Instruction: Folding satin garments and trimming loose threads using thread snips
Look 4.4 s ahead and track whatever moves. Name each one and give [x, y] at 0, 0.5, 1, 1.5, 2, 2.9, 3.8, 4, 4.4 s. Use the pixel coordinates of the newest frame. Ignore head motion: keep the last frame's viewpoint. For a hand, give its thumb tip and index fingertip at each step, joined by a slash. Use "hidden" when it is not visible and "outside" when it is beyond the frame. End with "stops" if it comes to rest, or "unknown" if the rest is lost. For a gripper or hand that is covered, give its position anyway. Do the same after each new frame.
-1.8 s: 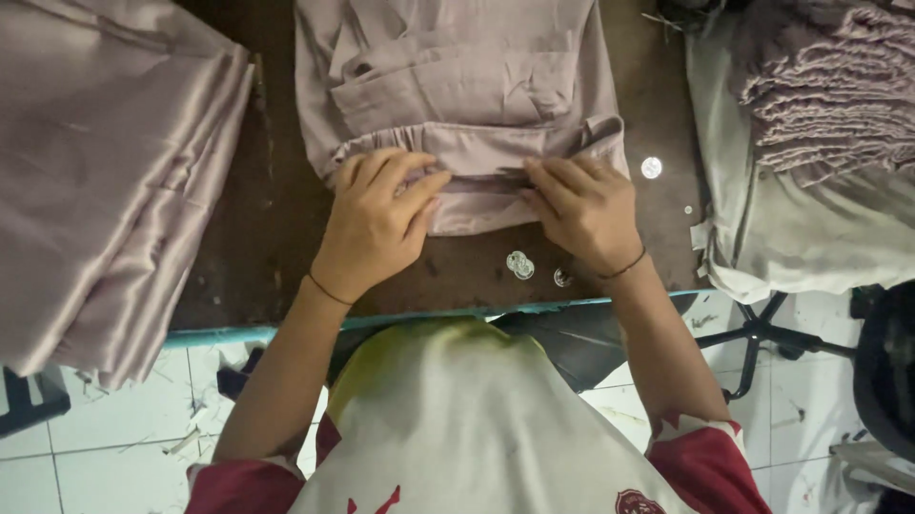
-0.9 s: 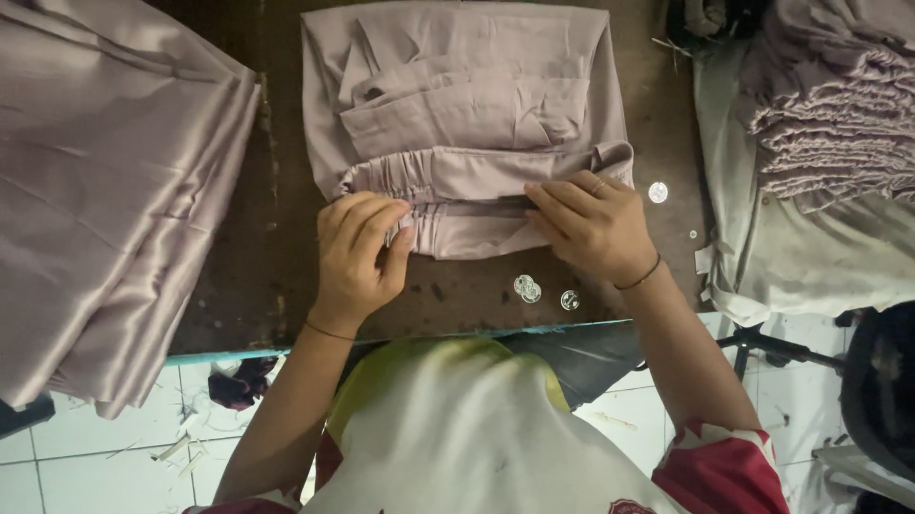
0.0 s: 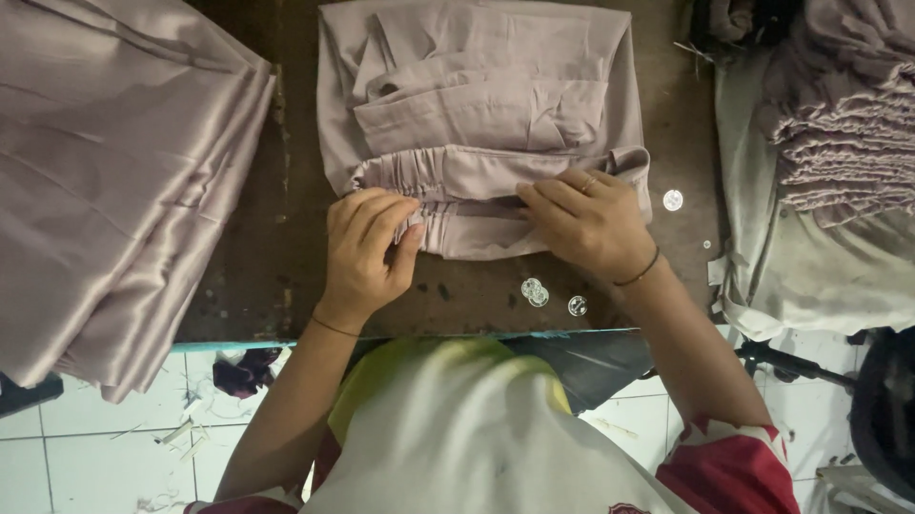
mauve satin trousers: [482, 128] [485, 128] [490, 133] [485, 124] [488, 146] [490, 99] [496, 105] [494, 113] [508, 86]
blue thread snips: [515, 203] [501, 206] [673, 228] [618, 223] [664, 318] [697, 90] [722, 161] [708, 191] [713, 88]
left hand: [422, 223]/[420, 201] [419, 223]/[420, 207] [337, 222]/[343, 202] [363, 218]/[375, 225] [317, 264]/[344, 262] [364, 72]/[356, 84] [351, 126]/[356, 108] [367, 139]/[373, 118] [417, 89]/[419, 77]
right hand: [532, 206]/[522, 194] [519, 207]/[508, 198] [636, 230]/[644, 190] [623, 234]/[612, 198] [653, 317]/[635, 291] [659, 108]/[664, 118] [682, 167]/[705, 191] [671, 194]/[684, 212] [684, 69]/[696, 47]

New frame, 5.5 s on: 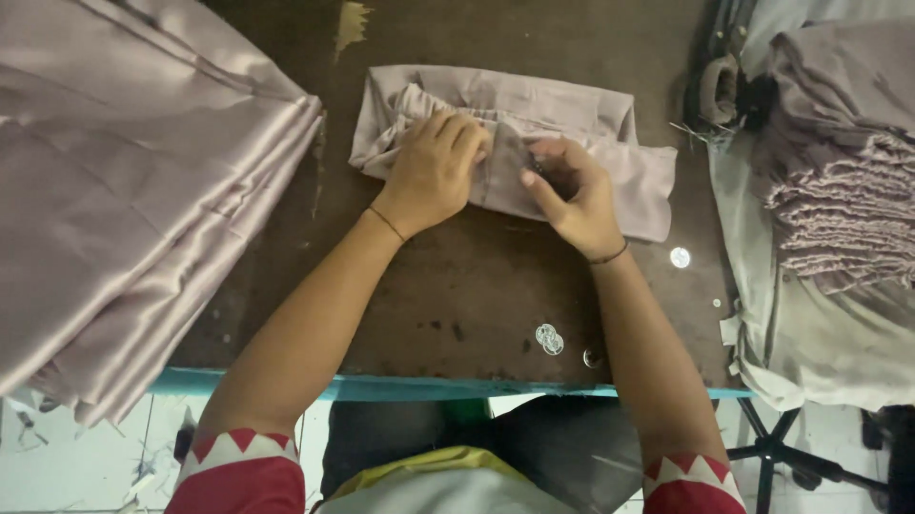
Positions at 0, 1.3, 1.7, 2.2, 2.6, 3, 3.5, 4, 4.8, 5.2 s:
mauve satin trousers: [512, 147] [507, 141] [506, 141] [518, 153] [516, 193] [516, 193] [516, 193] [514, 188] [521, 189] [514, 189]
blue thread snips: [540, 168] [727, 143] [713, 168] [707, 173] [759, 307] [701, 271] [694, 238] [627, 130] [659, 145] [616, 107]
left hand: [474, 150]/[479, 147] [232, 292]/[235, 293] [400, 212]/[397, 207] [429, 157]/[439, 127] [354, 345]/[349, 347] [408, 285]/[397, 222] [430, 216]/[426, 182] [455, 157]/[445, 127] [459, 131]/[460, 98] [471, 86]/[479, 84]
right hand: [522, 177]/[529, 149] [703, 129]/[699, 155] [681, 151]/[687, 150] [669, 189]/[692, 147] [724, 298]/[715, 277] [666, 266]/[691, 286] [649, 235]/[663, 241] [601, 154]/[608, 145] [618, 151]/[649, 160] [594, 115]/[588, 110]

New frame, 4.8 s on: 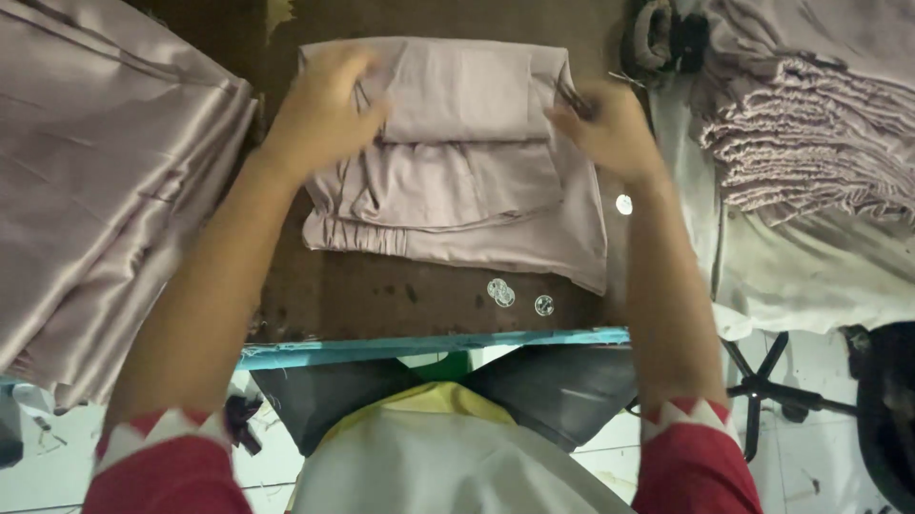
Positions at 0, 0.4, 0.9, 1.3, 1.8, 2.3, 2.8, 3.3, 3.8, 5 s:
mauve satin trousers: [455, 157] [453, 159] [448, 153] [447, 156] [454, 180] [465, 179] [435, 190] [434, 190] [436, 182] [484, 235]
blue thread snips: [578, 101] [539, 69] [599, 153] [564, 69] [689, 245] [674, 226] [679, 238] stops
left hand: [387, 106]/[385, 73] [399, 61]/[406, 58] [382, 260]/[383, 226] [371, 242]/[389, 226] [321, 191]/[319, 174] [394, 337]/[368, 334] [293, 342]/[292, 348] [318, 279]/[281, 321] [379, 261]/[347, 265] [340, 312]/[321, 304]
right hand: [548, 111]/[578, 118] [525, 78]/[520, 74] [568, 150]/[590, 160] [552, 85]/[563, 80] [654, 253]/[666, 253] [642, 231]/[673, 196] [542, 286]/[552, 286] [554, 288]/[556, 288] [522, 310]/[512, 297] [513, 198]/[552, 197]

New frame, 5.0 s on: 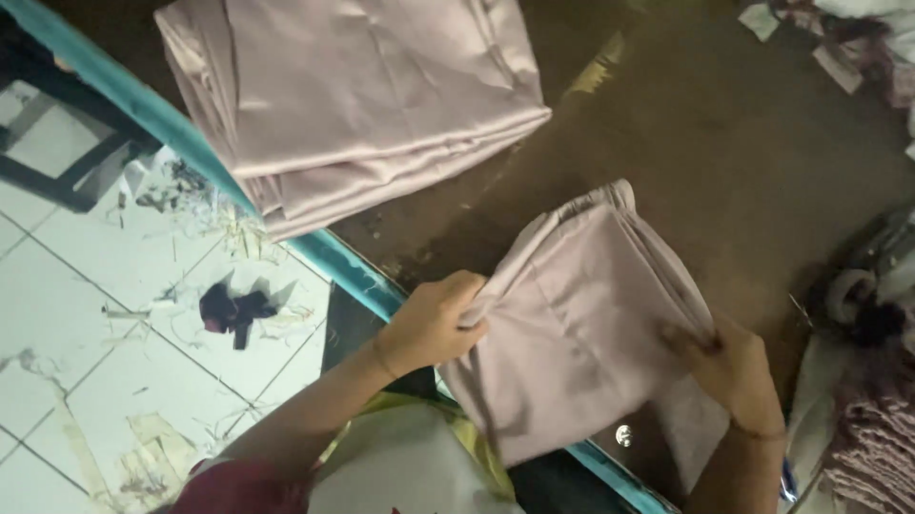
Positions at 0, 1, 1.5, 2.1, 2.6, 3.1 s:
mauve satin trousers: [579, 328] [405, 72] [395, 87] stops
blue thread snips: [788, 478] [788, 478] [771, 420] hidden hidden hidden
left hand: [483, 311]/[480, 295] [372, 154]/[354, 78] [455, 118]/[491, 108] [470, 223]/[470, 190] [869, 345]/[831, 349] outside
right hand: [667, 327]/[701, 350] [679, 287]/[696, 256] [747, 426]/[791, 410] outside outside outside

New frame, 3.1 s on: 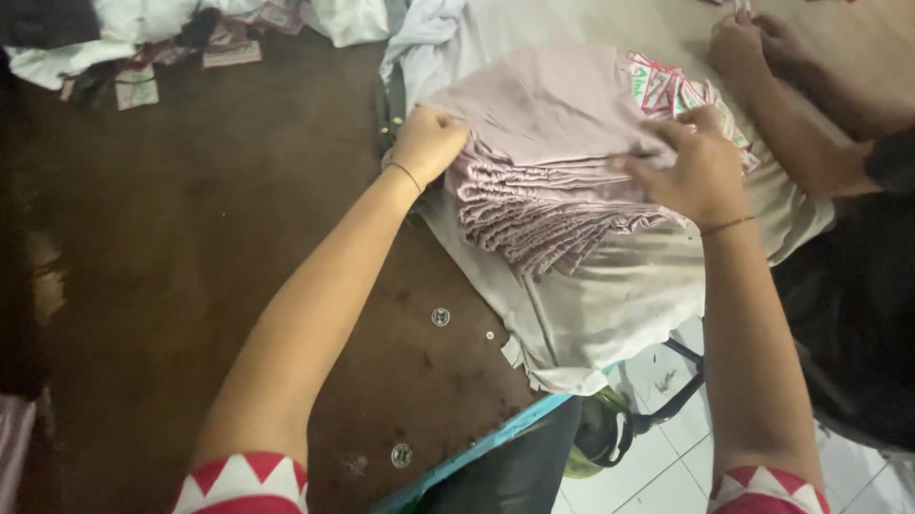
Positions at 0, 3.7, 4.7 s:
mauve satin trousers: [558, 107] [288, 310] [297, 276]
left hand: [460, 145]/[461, 157] [198, 466]/[182, 432] [47, 164]/[48, 170]
right hand: [622, 170]/[640, 137] [393, 382]/[370, 350] [323, 115]/[347, 121]

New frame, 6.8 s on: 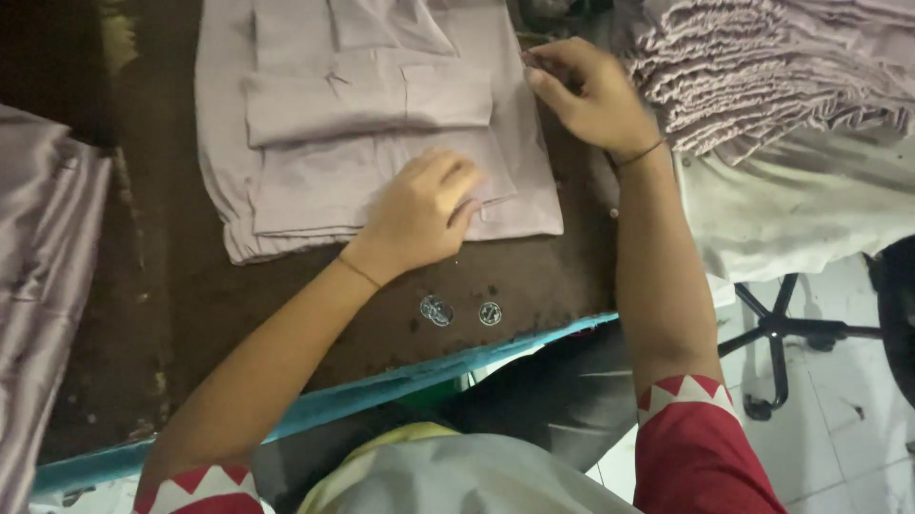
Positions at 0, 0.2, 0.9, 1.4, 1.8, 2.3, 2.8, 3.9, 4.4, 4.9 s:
blue thread snips: [550, 69] [543, 135] [524, 147] [525, 134] [507, 152] [496, 153] [490, 155] stops
left hand: [468, 197]/[475, 179] [473, 188]/[469, 185] [463, 188]/[468, 179] [452, 155]/[455, 148] [447, 148]/[450, 142] [448, 148]/[453, 142] [449, 149]/[455, 142] [450, 144]/[454, 143] [450, 148]/[452, 147] [352, 203]/[363, 202]
right hand: [529, 77]/[530, 58] [517, 169]/[515, 151] [506, 164]/[515, 167] [497, 150]/[486, 135] [474, 173]/[474, 160] [471, 169]/[473, 156] [465, 170]/[470, 160] [474, 183]/[475, 162] stops

